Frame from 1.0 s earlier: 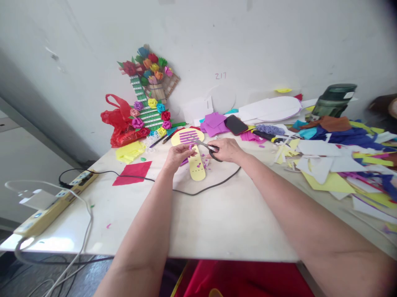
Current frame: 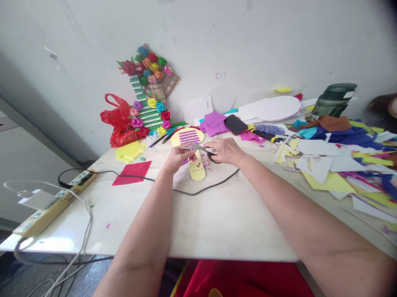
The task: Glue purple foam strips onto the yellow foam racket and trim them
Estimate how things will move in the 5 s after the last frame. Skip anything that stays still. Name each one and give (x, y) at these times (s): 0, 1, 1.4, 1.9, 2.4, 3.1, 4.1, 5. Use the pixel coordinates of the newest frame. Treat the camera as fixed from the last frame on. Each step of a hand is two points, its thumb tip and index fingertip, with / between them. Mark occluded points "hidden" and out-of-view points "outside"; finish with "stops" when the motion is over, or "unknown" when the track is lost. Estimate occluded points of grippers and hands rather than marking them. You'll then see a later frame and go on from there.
black-handled scissors: (205, 149) (207, 147) (205, 150) (204, 150) (206, 149) (205, 150) (208, 145) (207, 137)
left hand: (196, 152)/(197, 153) (195, 150)/(195, 150) (195, 152)/(196, 154) (196, 152)/(196, 153) (195, 152)/(196, 154) (195, 153)/(194, 152) (195, 151)/(192, 150) (195, 149)/(192, 146)
right hand: (209, 155)/(205, 146) (206, 157)/(207, 149) (207, 159)/(203, 147) (208, 157)/(204, 147) (209, 154)/(207, 150) (209, 156)/(204, 147) (207, 153)/(211, 149) (200, 147)/(201, 139)

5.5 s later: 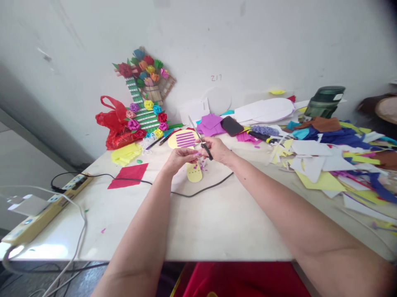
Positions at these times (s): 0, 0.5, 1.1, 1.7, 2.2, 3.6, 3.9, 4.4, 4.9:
black-handled scissors: (202, 142) (208, 137) (205, 138) (203, 150) (202, 152) (205, 148) (205, 148) (204, 152) (203, 152)
purple foam strip: (197, 153) (198, 148) (197, 149) (190, 147) stops
left hand: (198, 156)/(198, 154) (199, 153)/(200, 150) (197, 153)/(197, 150) (194, 151)/(191, 150) (193, 151)/(192, 148) (192, 151)/(192, 149) (192, 150)/(192, 150) stops
right hand: (199, 152)/(195, 143) (201, 145)/(200, 138) (200, 148)/(198, 141) (201, 160)/(202, 150) (202, 162)/(202, 152) (202, 156)/(207, 152) (202, 158)/(206, 153) (200, 161)/(203, 155) (199, 161)/(203, 155)

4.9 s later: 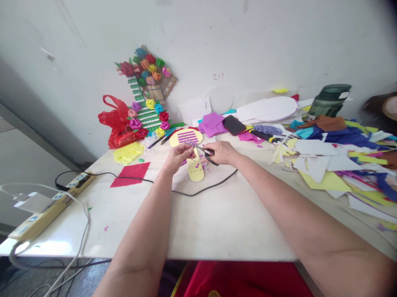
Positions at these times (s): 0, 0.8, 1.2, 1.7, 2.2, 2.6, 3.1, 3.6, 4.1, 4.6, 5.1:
black-handled scissors: (205, 151) (204, 150) (206, 149) (205, 152) (205, 151) (205, 149) (205, 149) (202, 149) (200, 152) (201, 152) (227, 141)
purple foam strip: (192, 147) (192, 146) (192, 145) (192, 147) (191, 148) (188, 146) (179, 153) hidden hidden hidden hidden
left hand: (194, 149)/(194, 151) (193, 148)/(194, 151) (192, 149)/(192, 150) (193, 150)/(193, 152) (193, 151)/(192, 153) (188, 149)/(188, 150) (182, 155)/(180, 155) (176, 140)/(181, 145) (193, 150)/(189, 142) (191, 151)/(186, 142) (189, 150)/(189, 149)
right hand: (201, 160)/(205, 155) (201, 159)/(207, 156) (202, 158)/(206, 153) (202, 161)/(204, 154) (203, 162)/(205, 155) (202, 159)/(206, 154) (205, 158)/(206, 151) (210, 154)/(207, 147) (210, 155)/(204, 148) (211, 155)/(204, 146) (226, 146)/(231, 141)

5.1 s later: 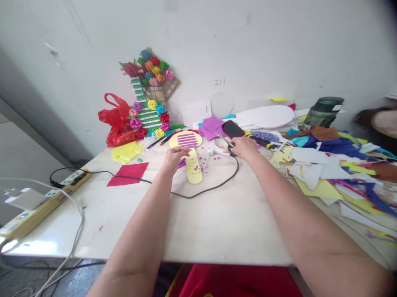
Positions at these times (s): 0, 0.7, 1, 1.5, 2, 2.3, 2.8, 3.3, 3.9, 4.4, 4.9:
black-handled scissors: (229, 145) (235, 152) stops
yellow foam racket with purple stripes: (192, 155) (192, 155) (192, 155) (192, 155) (192, 155) (192, 155) (188, 155) (189, 149) (183, 145) stops
left hand: (189, 153)/(189, 151) (194, 151)/(189, 158) (192, 146)/(187, 157) (189, 151)/(187, 150) (193, 147)/(188, 156) (179, 152)/(175, 158) (191, 161)/(187, 166) (193, 159)/(192, 166) (186, 156)/(187, 158) (184, 151)/(186, 154) (186, 152)/(190, 154)
right hand: (225, 150)/(230, 145) (236, 153)/(241, 153) (239, 148)/(238, 146) (218, 149)/(221, 150) (217, 152)/(213, 148) (211, 156)/(212, 157) (197, 172)/(205, 175) (199, 171)/(201, 174) (215, 150)/(212, 149) (227, 155)/(227, 151) (223, 152)/(224, 149)

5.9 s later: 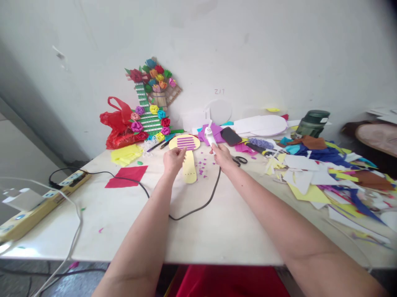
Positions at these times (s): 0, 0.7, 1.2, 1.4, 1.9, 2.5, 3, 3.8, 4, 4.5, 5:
yellow foam racket with purple stripes: (189, 155) (189, 155) (189, 155) (190, 155) (184, 148) (188, 151) (194, 150) (193, 155) stops
white hot glue gun: (210, 137) (187, 143) (178, 145) (181, 147) (174, 146) (182, 143) (192, 143) (201, 145) (200, 145) (205, 142) (197, 144)
left hand: (186, 148)/(184, 157) (196, 147)/(195, 155) (185, 151)/(185, 156) (187, 153)/(187, 157) (180, 146)/(183, 150) (188, 149)/(190, 154) (193, 152)/(195, 157) (198, 154)/(200, 159) (197, 154)/(200, 159) (202, 154)/(201, 161) (199, 155)/(196, 161)
right hand: (213, 144)/(211, 148) (194, 155)/(188, 152) (198, 171)/(199, 173) (198, 175)/(197, 177) (195, 172)/(191, 172) (206, 166)/(215, 159) (195, 161)/(194, 154) (210, 161)/(210, 155) (208, 163)/(208, 157) (209, 154)/(211, 149) (225, 150)/(227, 153)

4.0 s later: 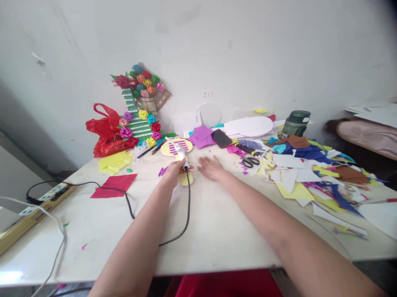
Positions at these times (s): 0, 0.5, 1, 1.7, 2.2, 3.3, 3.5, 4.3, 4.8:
white hot glue gun: (181, 153) (184, 153) (182, 152) (192, 154) (203, 154) (212, 146) (221, 146) (209, 149) (206, 153)
left hand: (187, 159)/(189, 164) (191, 159)/(191, 166) (188, 160)/(186, 166) (196, 165)/(189, 168) (177, 157)/(178, 161) (158, 175)/(158, 173) (158, 177)/(158, 174) (156, 171)/(156, 168) (160, 168)/(159, 168)
right hand: (198, 167)/(199, 161) (200, 158)/(203, 152) (215, 153)/(218, 155) (193, 158)/(191, 163) (201, 153)/(201, 156) (206, 149)/(207, 151) (214, 148)/(215, 150) (203, 152)/(205, 155) (199, 155)/(201, 158)

